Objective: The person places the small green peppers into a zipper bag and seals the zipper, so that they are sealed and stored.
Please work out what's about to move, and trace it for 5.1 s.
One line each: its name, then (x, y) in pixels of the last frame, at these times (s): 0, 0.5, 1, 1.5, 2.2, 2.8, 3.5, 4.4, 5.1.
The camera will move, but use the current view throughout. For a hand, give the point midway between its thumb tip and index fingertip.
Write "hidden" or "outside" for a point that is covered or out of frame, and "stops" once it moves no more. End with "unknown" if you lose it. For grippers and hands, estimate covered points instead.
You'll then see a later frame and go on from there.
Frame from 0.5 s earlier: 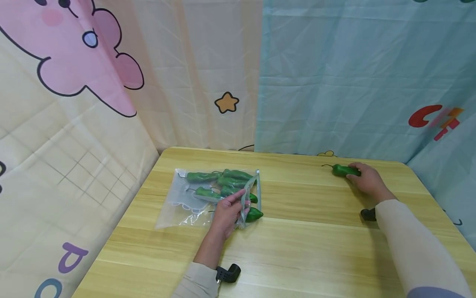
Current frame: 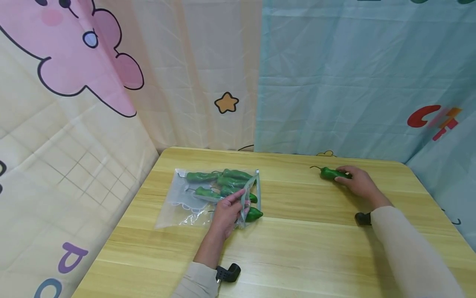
small green pepper: (334, 175) (324, 178) (312, 182) (299, 188) (282, 197) (271, 203) (269, 202) (262, 204) (257, 203)
right hand: (335, 174) (326, 178) (313, 184) (301, 190) (282, 199) (271, 205) (269, 204) (260, 206) (255, 205)

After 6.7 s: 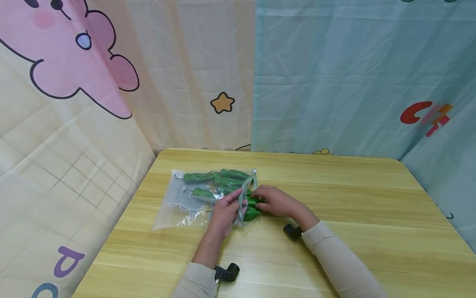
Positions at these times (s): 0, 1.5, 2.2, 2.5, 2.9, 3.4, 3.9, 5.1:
small green pepper: (252, 202) (250, 201) (247, 203) (246, 203) (248, 203) (242, 205) stops
right hand: (251, 203) (253, 204) (249, 203) (249, 203) (249, 203) (252, 197) (257, 181) (254, 172)

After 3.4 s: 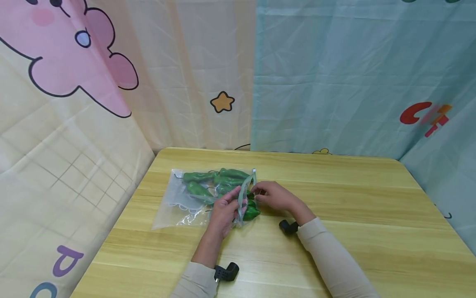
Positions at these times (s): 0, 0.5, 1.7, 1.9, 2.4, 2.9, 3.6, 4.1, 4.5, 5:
left hand: (241, 194) (240, 195) (242, 198) (246, 201) (249, 210) (250, 222) (258, 234) (248, 196) (250, 172) (256, 166)
right hand: (252, 196) (257, 180) (254, 172) stops

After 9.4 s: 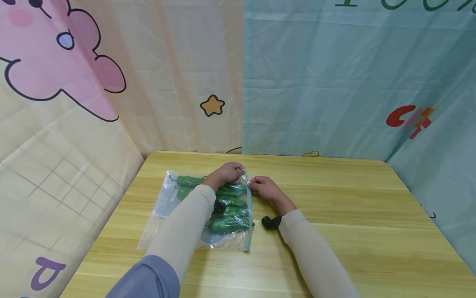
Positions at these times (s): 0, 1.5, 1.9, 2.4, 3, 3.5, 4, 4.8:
right hand: (248, 187) (247, 189) (247, 189) (247, 190) (247, 192) (248, 194) stops

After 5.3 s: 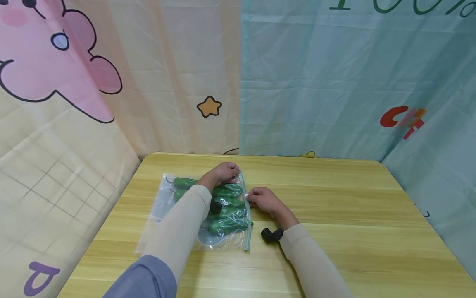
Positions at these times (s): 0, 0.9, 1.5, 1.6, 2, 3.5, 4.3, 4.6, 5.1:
right hand: (245, 200) (246, 202) (246, 204) (246, 204) (247, 206) (247, 213) (248, 217) stops

